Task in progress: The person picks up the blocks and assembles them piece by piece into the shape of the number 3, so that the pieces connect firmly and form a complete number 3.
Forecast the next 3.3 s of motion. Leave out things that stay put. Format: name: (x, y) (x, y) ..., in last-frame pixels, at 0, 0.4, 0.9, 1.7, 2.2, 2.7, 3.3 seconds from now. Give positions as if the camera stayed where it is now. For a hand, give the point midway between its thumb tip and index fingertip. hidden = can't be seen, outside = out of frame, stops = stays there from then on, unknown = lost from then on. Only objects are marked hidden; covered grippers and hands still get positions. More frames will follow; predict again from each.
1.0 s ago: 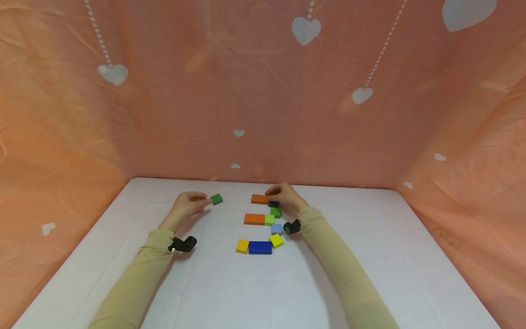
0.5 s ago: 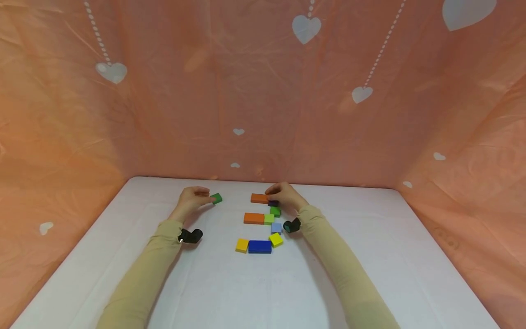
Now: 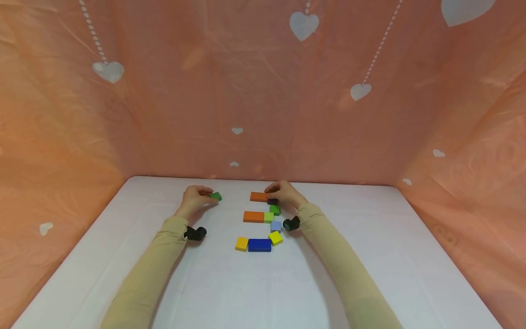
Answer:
green square block: (216, 196) (215, 197) (220, 196) (239, 195) (243, 196) stops
left hand: (212, 196) (212, 197) (217, 196) (237, 197) (241, 197) stops

